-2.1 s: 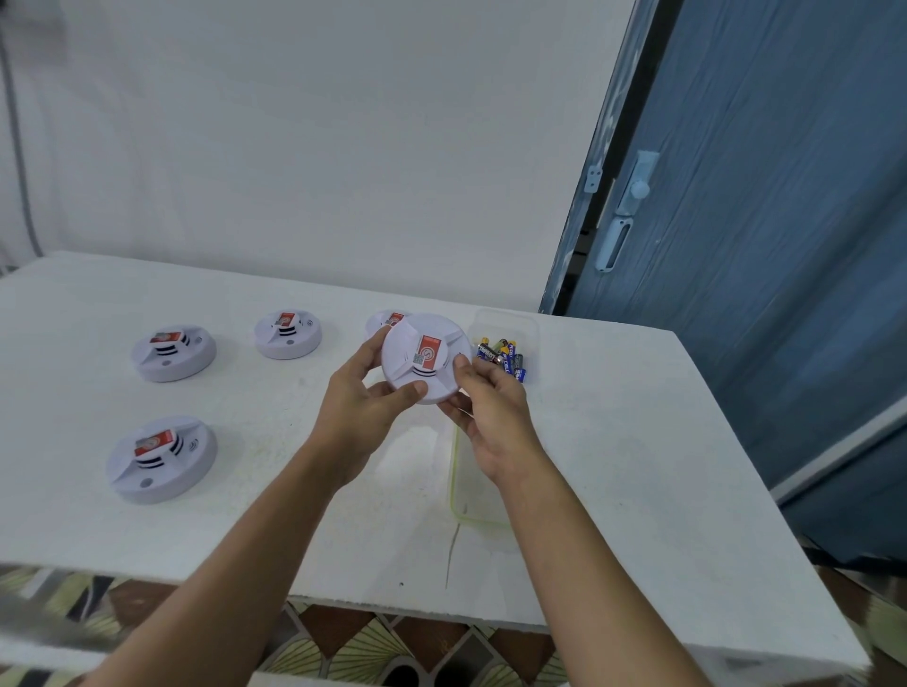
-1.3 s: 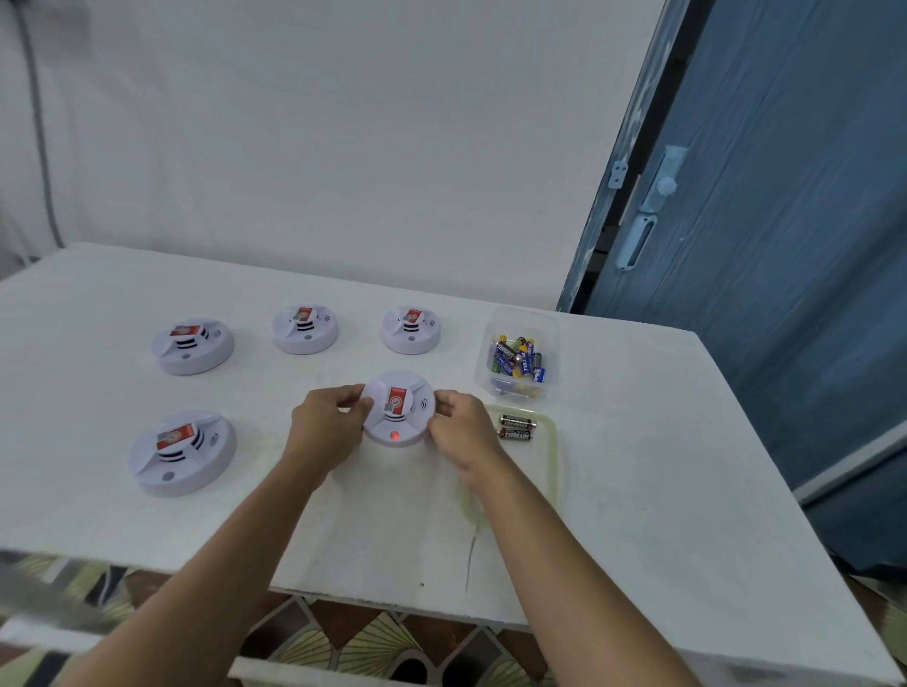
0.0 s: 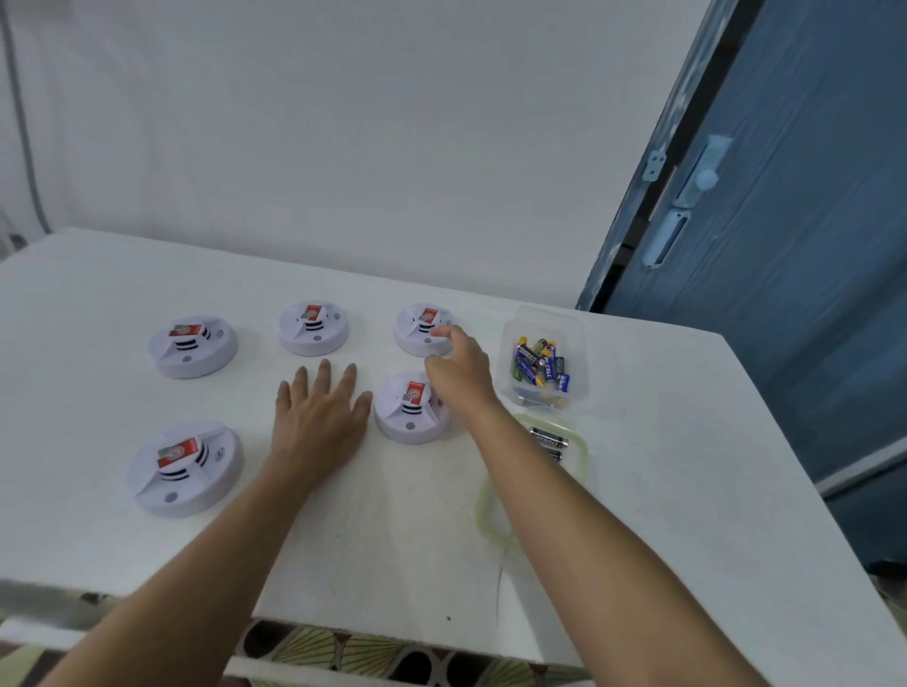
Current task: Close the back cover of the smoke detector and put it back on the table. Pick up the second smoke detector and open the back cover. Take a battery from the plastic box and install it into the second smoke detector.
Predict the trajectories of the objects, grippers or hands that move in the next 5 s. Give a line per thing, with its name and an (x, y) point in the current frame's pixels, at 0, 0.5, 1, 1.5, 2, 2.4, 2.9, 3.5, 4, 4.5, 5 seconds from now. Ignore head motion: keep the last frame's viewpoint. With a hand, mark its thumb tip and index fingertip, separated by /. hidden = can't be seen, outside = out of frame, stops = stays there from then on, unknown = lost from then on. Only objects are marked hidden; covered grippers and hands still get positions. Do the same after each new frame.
white round smoke detector: (422, 327) (415, 322) (416, 313) (444, 357) (509, 411) (533, 425) (530, 427) (548, 441) (549, 444) (568, 450) (594, 467)
white plastic back cover: hidden hidden hidden (435, 356) (501, 405) (523, 420) (516, 434) (409, 493) (403, 497) stops
blue and yellow battery: hidden hidden hidden hidden hidden hidden hidden (555, 409) (552, 412) (565, 419) (581, 431)
blue and yellow battery: hidden hidden hidden hidden hidden hidden hidden (545, 419) (543, 423) (554, 427) (572, 447)
left hand: (363, 392)/(348, 362) (365, 392)/(347, 364) (358, 390)/(348, 362) (360, 374)/(354, 349) (519, 421)/(497, 364) (535, 434)/(510, 379) (522, 436)/(497, 396) (424, 510)/(392, 473) (518, 453)/(507, 429) (578, 450)/(566, 408) (600, 445)/(577, 419)
right hand: (436, 367)/(426, 334) (387, 341)/(429, 301) (387, 317)/(426, 307) (467, 338)/(426, 337) (531, 368)/(490, 373) (543, 379)/(505, 373) (537, 381)/(510, 368) (570, 401)/(526, 385) (570, 405)/(519, 389) (586, 413)/(544, 391) (599, 417)/(565, 406)

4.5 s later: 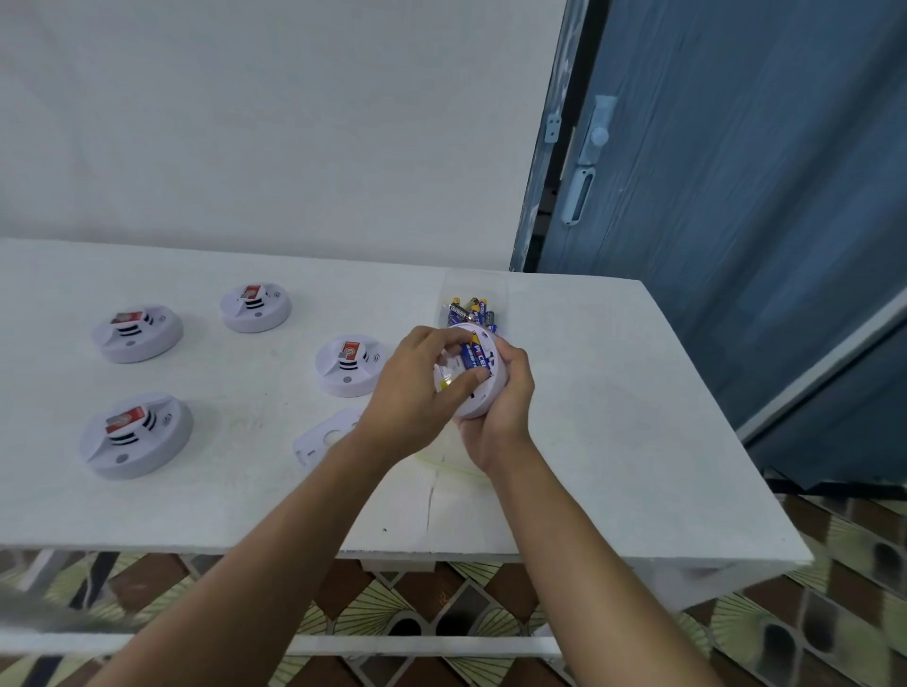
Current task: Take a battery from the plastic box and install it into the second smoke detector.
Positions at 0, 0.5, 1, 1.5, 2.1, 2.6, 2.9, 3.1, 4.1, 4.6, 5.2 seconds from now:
white round smoke detector: (471, 370) (485, 377) (508, 378) (539, 382) (512, 382) (504, 388) (499, 385) (501, 382) (523, 366) (532, 354) (559, 323)
blue and yellow battery: (479, 353) (485, 356) (486, 348) (463, 412) hidden hidden hidden hidden (471, 392) stops
blue and yellow battery: (469, 360) (482, 372) (515, 369) (548, 373) (517, 375) (506, 382) (503, 378) (506, 371) (455, 411) (464, 402) (464, 402)
left hand: (480, 369)/(469, 336) (500, 364)/(479, 345) (493, 346)/(479, 329) (462, 417)/(472, 409) (516, 392)/(514, 341) (500, 392)/(483, 401) unknown
right hand: (492, 342)/(459, 331) (503, 344)/(471, 338) (528, 343)/(503, 339) (565, 354)/(537, 348) (536, 353)/(509, 344) (513, 357)/(487, 356) (505, 344)/(490, 349) (502, 351)/(485, 358) (535, 330)/(521, 325) (547, 319)/(529, 320) (581, 296)/(560, 297)

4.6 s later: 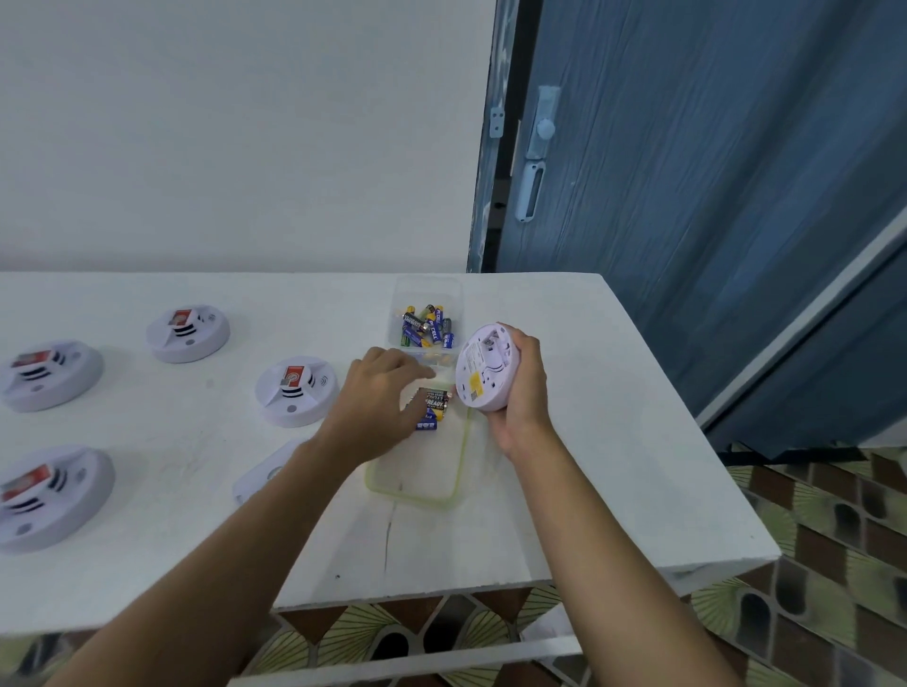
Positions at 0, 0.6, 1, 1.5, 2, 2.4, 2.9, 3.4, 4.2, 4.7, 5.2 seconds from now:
white round smoke detector: (488, 367) (515, 330) (511, 326) (497, 334) (474, 351) (475, 366) (487, 358) (500, 341) (507, 331) (492, 333) (485, 341)
blue and yellow battery: hidden hidden (450, 331) (470, 304) (480, 323) (482, 350) (500, 333) (514, 320) (519, 310) (508, 312) (494, 319)
black battery: hidden hidden hidden hidden hidden hidden hidden hidden hidden (466, 291) (482, 326)
left hand: (419, 392)/(425, 378) (451, 338)/(447, 333) (450, 339)/(449, 330) (478, 311)/(482, 299) (479, 312)/(461, 304) (478, 323)/(482, 320) (470, 330)/(479, 363) (428, 298)/(444, 300) (410, 312)/(433, 308) (461, 266)/(460, 266) (478, 329)/(473, 330)
right hand: (499, 329)/(482, 330) (536, 300)/(514, 301) (534, 298)/(511, 301) (523, 303)/(495, 301) (500, 316)/(466, 311) (489, 327)/(457, 325) (481, 329)/(451, 333) (519, 306)/(498, 310) (526, 299)/(507, 306) (514, 299)/(491, 302) (499, 304)/(472, 310)

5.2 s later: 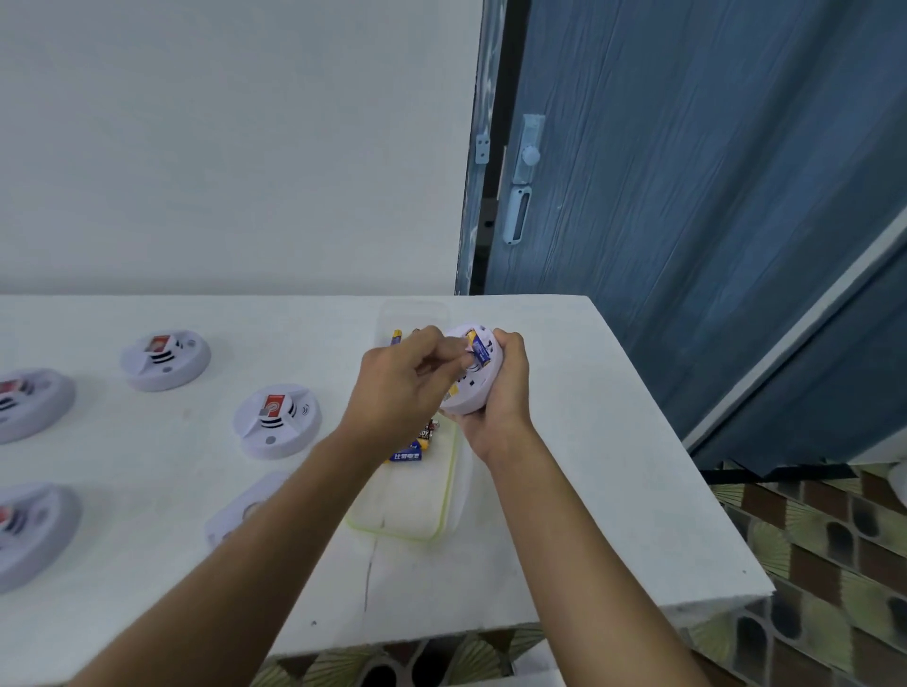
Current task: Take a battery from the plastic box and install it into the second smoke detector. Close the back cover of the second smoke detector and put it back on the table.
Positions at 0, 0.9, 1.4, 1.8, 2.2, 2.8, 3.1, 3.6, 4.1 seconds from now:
white round smoke detector: (471, 370) (400, 392) (406, 391) (409, 386) (402, 391) (411, 386) (405, 390) (367, 401) (354, 416)
white plastic back cover: (247, 510) (247, 510) (247, 510) (247, 510) (247, 510) (247, 510) (247, 510) (236, 530) (214, 488)
blue and yellow battery: (479, 347) (414, 371) (424, 370) (421, 367) (404, 369) (417, 365) (411, 369) (380, 378) (367, 390)
black battery: (466, 357) (402, 384) (414, 380) (405, 380) (390, 381) (406, 375) (403, 378) (370, 389) (357, 401)
left hand: (461, 360)/(457, 360) (411, 391)/(385, 391) (376, 367)/(379, 377) (413, 391)/(397, 361) (395, 398)/(372, 410) (416, 392)/(398, 363) (405, 391)/(383, 378) (284, 536)/(266, 486) (274, 484)/(268, 421)
right hand: (485, 332)/(457, 338) (415, 354)/(382, 348) (433, 355)/(390, 343) (427, 352)/(388, 347) (406, 351)/(377, 361) (419, 349)/(386, 357) (417, 351)/(381, 354) (390, 363)/(357, 368) (375, 375)/(341, 380)

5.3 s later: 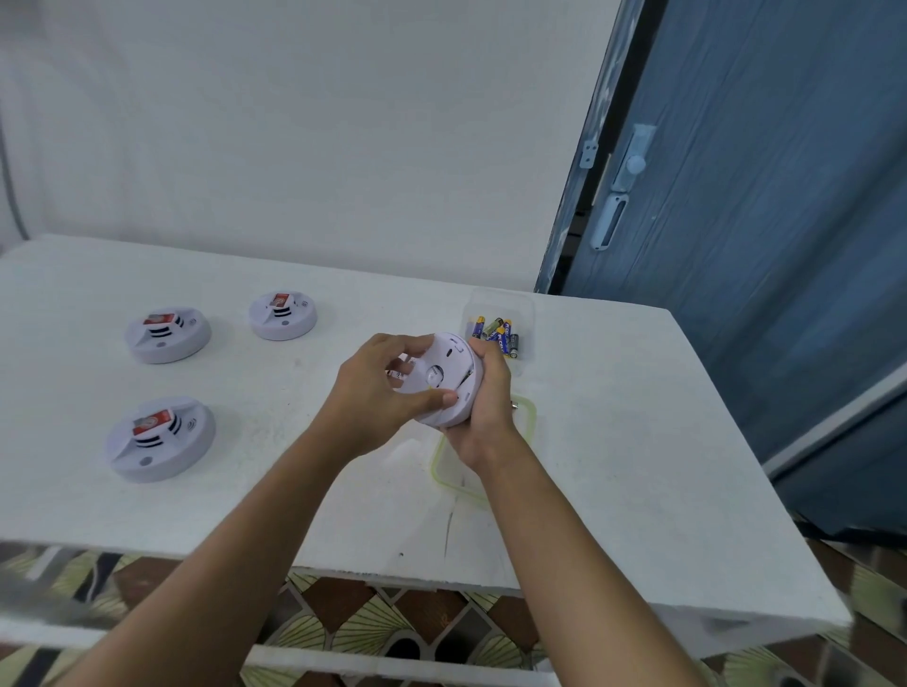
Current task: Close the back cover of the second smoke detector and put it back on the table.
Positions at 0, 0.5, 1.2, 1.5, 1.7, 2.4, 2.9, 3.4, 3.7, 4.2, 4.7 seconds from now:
white round smoke detector: (442, 380) (443, 376) (440, 375) (434, 377) (437, 378) (456, 365) (438, 357) (435, 372) (433, 386) (430, 354) (429, 350)
white plastic back cover: (434, 375) (434, 372) (430, 371) (425, 374) (431, 374) (454, 351) hidden hidden hidden hidden hidden
left hand: (455, 394)/(431, 342) (453, 392)/(435, 342) (447, 373)/(423, 337) (443, 388)/(425, 340) (448, 388)/(429, 340) (456, 408)/(449, 354) (404, 339)/(418, 333) (397, 337)/(424, 349) (412, 346)/(426, 370) (397, 364)/(405, 359) (398, 362)/(400, 354)
right hand: (464, 344)/(423, 349) (465, 336)/(420, 345) (458, 335)/(417, 344) (454, 334)/(410, 343) (461, 337)/(417, 346) (472, 337)/(440, 343) (475, 320)/(446, 333) (455, 326)/(452, 320) (442, 328)/(450, 329) (455, 336)/(458, 332) (458, 339)/(454, 322)

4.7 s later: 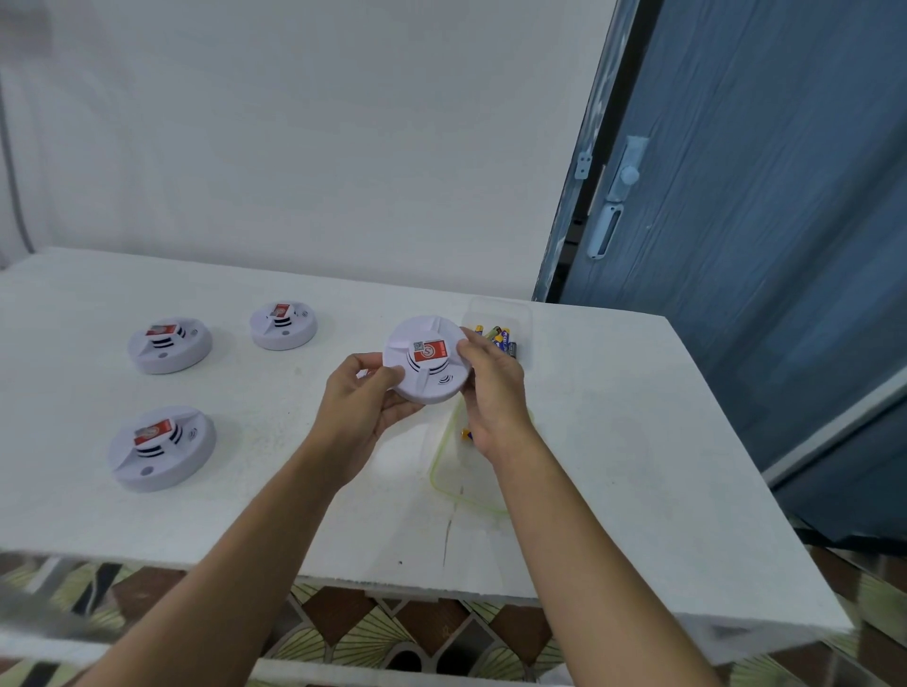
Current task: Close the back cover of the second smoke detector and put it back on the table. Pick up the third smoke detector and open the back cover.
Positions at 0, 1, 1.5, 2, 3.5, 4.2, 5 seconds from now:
white round smoke detector: (427, 358) (424, 357) (390, 345) (383, 311) (385, 335) stops
white round smoke detector: (162, 448) (162, 448) (162, 448) (162, 448) (162, 448) (180, 399) (326, 365)
left hand: (396, 371)/(398, 363) (396, 372)/(395, 362) (378, 346)/(369, 324) (382, 312)/(362, 299) (234, 407)/(220, 385) (212, 407)/(188, 386) (266, 293)/(309, 343)
right hand: (456, 347)/(451, 331) (453, 344)/(447, 329) (426, 328)/(420, 326) (413, 325)/(396, 309) (253, 386)/(242, 357) (252, 393)/(251, 373) (357, 331)/(331, 323)

